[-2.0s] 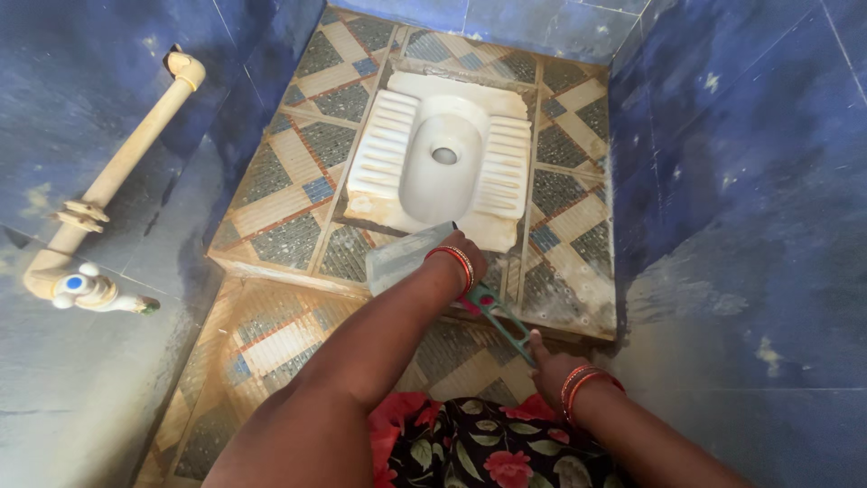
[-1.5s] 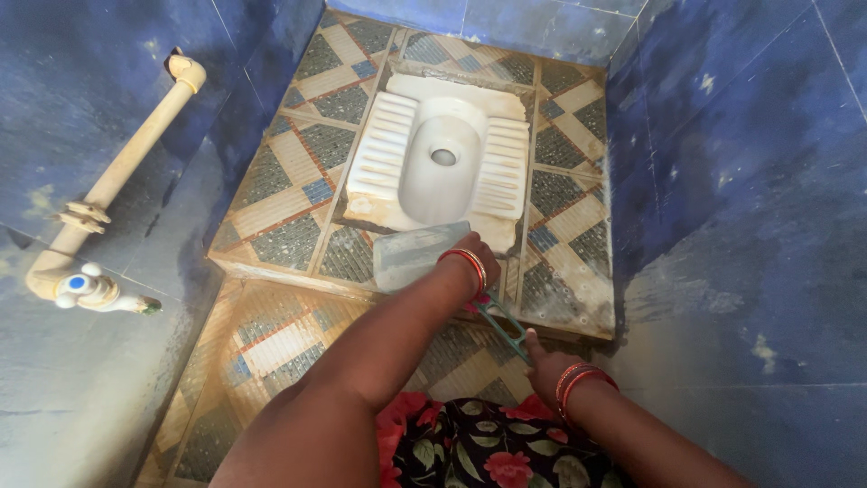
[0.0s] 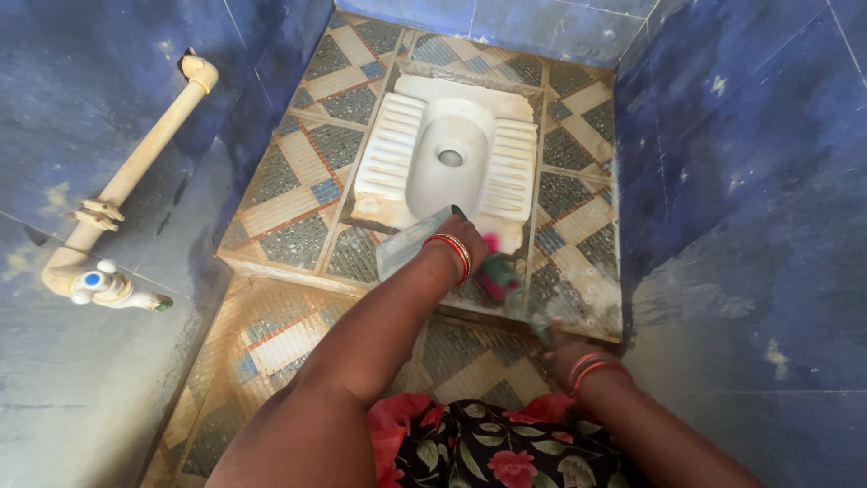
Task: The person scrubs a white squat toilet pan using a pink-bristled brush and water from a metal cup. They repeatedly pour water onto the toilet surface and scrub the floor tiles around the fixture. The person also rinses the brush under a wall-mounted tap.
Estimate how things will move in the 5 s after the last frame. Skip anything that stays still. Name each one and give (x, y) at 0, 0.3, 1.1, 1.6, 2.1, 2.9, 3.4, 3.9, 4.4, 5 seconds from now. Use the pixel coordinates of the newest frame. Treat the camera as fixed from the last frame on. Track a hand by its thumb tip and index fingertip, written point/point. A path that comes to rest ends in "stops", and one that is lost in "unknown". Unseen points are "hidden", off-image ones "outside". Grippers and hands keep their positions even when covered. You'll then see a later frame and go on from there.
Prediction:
pale grey mug: (413, 244) (415, 245) (420, 251) (420, 251) (417, 251) (414, 253) (412, 253) (407, 255) (403, 257) (401, 259)
green brush with pink bristles: (518, 298) (520, 302) (536, 299) (545, 294) (554, 289) (521, 301) (534, 299) (547, 296) (542, 297) (508, 308)
left hand: (463, 261)/(464, 258) (466, 262)/(466, 260) (469, 268)/(468, 265) (469, 268)/(470, 266) (467, 270)/(469, 266) (465, 268)/(463, 265) (460, 271)/(461, 268) (456, 276)/(460, 271) (453, 274)/(456, 269) (450, 278)/(451, 273)
right hand: (551, 354)/(563, 323) (546, 369)/(558, 331) (566, 362)/(577, 322) (572, 346)/(586, 325) (582, 346)/(593, 323) (547, 361)/(559, 324) (561, 363)/(572, 327) (569, 350)/(581, 329) (565, 347)/(576, 330) (548, 377)/(555, 337)

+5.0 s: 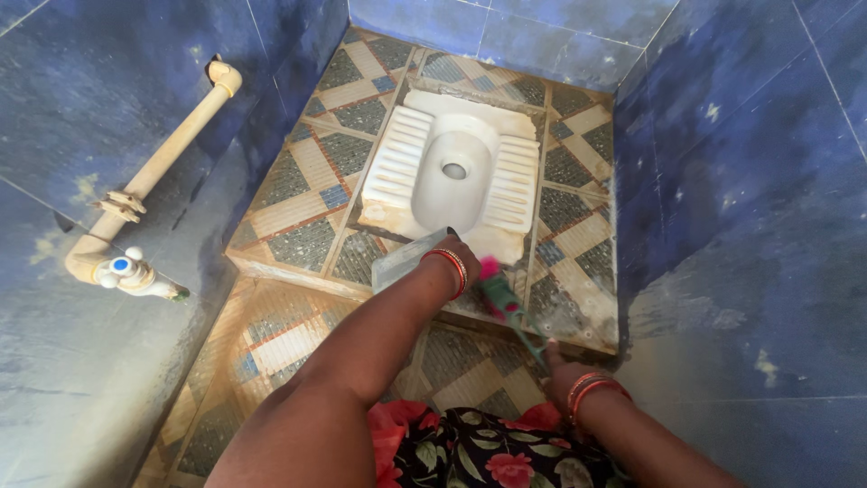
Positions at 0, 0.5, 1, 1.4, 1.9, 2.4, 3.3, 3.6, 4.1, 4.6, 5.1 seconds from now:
green brush with pink bristles: (511, 314) (554, 303) (541, 302) (502, 314) (510, 304) (534, 295) (480, 321) (486, 321) (487, 319) (483, 320) (488, 307)
right hand: (548, 383)/(556, 345) (583, 363)/(592, 333) (568, 365)/(578, 331) (532, 367)/(538, 330) (534, 360)/(543, 325) (558, 352)/(568, 321) (516, 375)/(516, 334) (518, 379)/(522, 336) (517, 379)/(523, 336) (516, 380)/(519, 335) (516, 360)/(524, 324)

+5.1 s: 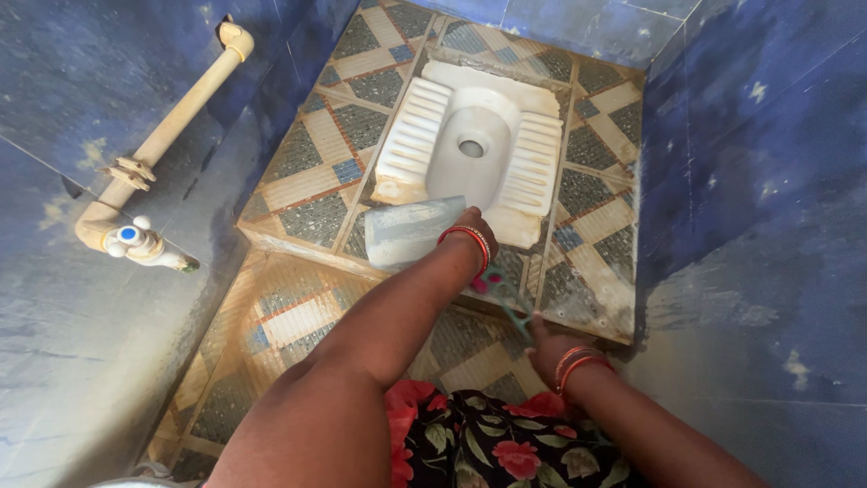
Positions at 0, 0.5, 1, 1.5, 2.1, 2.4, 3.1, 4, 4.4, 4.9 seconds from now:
pale grey mug: (413, 230) (402, 229) (392, 226) (383, 229) (375, 226) hidden hidden hidden (372, 221) (372, 221)
green brush with pink bristles: (501, 294) (474, 303) (470, 297) (483, 279) (470, 291) (464, 295) (480, 272) (469, 286) (449, 306) (448, 306)
left hand: (473, 264)/(474, 253) (461, 262)/(463, 248) (456, 253)/(454, 245) (446, 256)/(449, 242) (442, 249)/(444, 236) unknown
right hand: (528, 350)/(538, 313) (501, 354)/(505, 310) (501, 349)/(504, 307) (504, 336)/(515, 301) (495, 346)/(500, 304) (494, 343)/(497, 306) (501, 332)/(513, 296) (493, 335)/(500, 299) (477, 354)/(479, 313) (473, 356)/(474, 314)

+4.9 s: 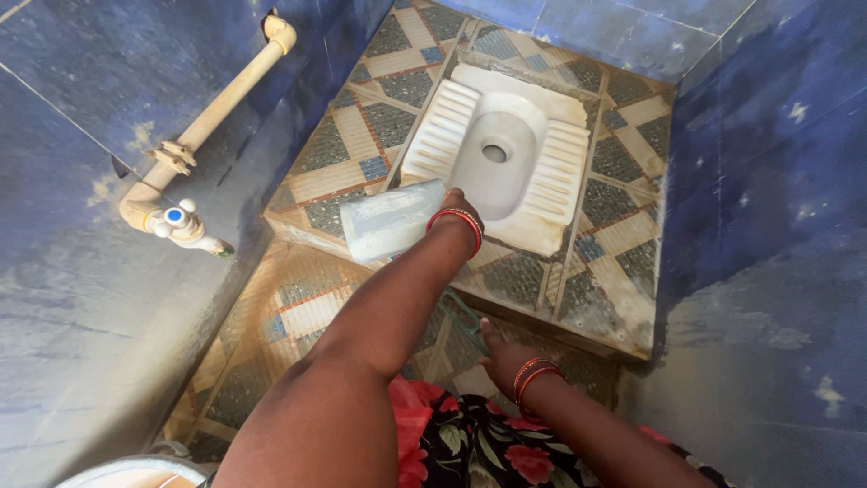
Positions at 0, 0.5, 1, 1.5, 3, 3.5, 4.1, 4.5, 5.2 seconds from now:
pale grey mug: (392, 220) (389, 219) (386, 220) (378, 223) (351, 212) (343, 208) (336, 205) stops
green brush with pink bristles: (461, 310) (458, 312) (463, 304) (463, 296) (456, 272) (458, 267) (459, 268) (456, 265) (465, 264)
left hand: (457, 249)/(460, 236) (455, 248)/(457, 236) (452, 248)/(454, 237) (446, 245)/(447, 235) (409, 245)/(410, 235) (408, 242)/(409, 228) (402, 236)/(404, 220) stops
right hand: (483, 362)/(486, 320) (481, 365)/(485, 321) (487, 355)/(494, 315) (489, 354)/(496, 314) (474, 336)/(488, 299) (477, 331)/(493, 296) (475, 334)/(489, 298) (476, 329)/(492, 295) (478, 326)/(494, 292)

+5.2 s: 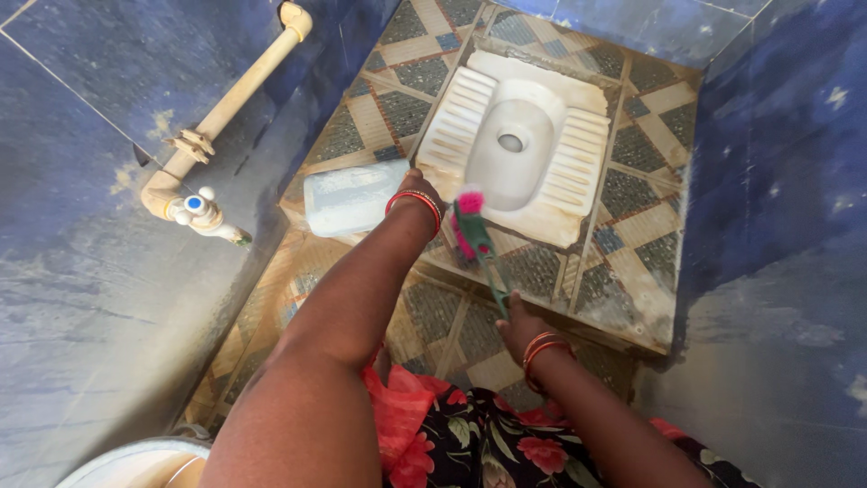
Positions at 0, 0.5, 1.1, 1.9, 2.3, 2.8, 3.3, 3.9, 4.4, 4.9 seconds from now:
pale grey mug: (355, 198) (355, 198) (348, 195) (340, 192) (340, 196) (345, 197) (349, 212) (377, 215) (411, 208) (426, 209)
green brush with pink bristles: (485, 258) (486, 256) (452, 277) (460, 252) (477, 248) (473, 255) (493, 260) (531, 272) (520, 294) (510, 304)
right hand: (497, 320)/(514, 286) (503, 322)/(520, 291) (502, 335)/(513, 306) (496, 328)/(511, 296) (505, 316)/(524, 285) (508, 326)/(526, 298) (537, 333)/(542, 301) (577, 342)/(588, 306) (569, 359)/(576, 323) (561, 364)/(566, 324)

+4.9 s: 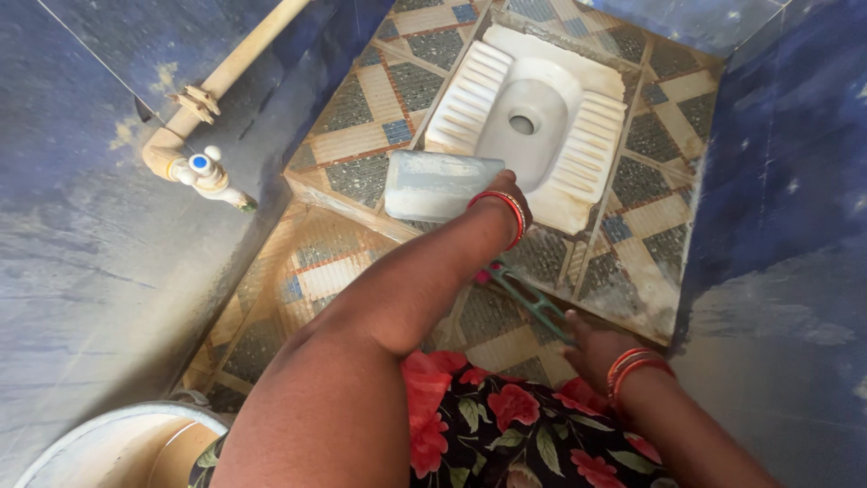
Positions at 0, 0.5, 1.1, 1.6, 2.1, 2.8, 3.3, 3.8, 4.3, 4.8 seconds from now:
pale grey mug: (442, 186) (458, 177) (487, 182) (493, 181) (492, 182) (461, 198) (439, 200) (424, 198) (420, 198) (413, 193)
green brush with pink bristles: (519, 289) (517, 287) (536, 298) (531, 299) (531, 301) (548, 291) (514, 292) (527, 284) (540, 273) (597, 280)
left hand: (496, 240)/(502, 226) (516, 233)/(518, 222) (536, 246)/(540, 235) (541, 247)/(548, 234) (541, 248)/(546, 235) (525, 238)/(524, 236) (495, 230)/(502, 224) (482, 222)/(487, 218) (472, 223)/(477, 221) (465, 219)/(472, 215)
right hand: (566, 351)/(572, 312) (566, 357)/(574, 316) (578, 364)/(588, 324) (580, 368)/(591, 327) (580, 374)/(588, 333) (593, 362)/(599, 326) (569, 364)/(574, 323) (564, 354)/(576, 315) (578, 348)/(595, 313) (632, 352)/(649, 328)

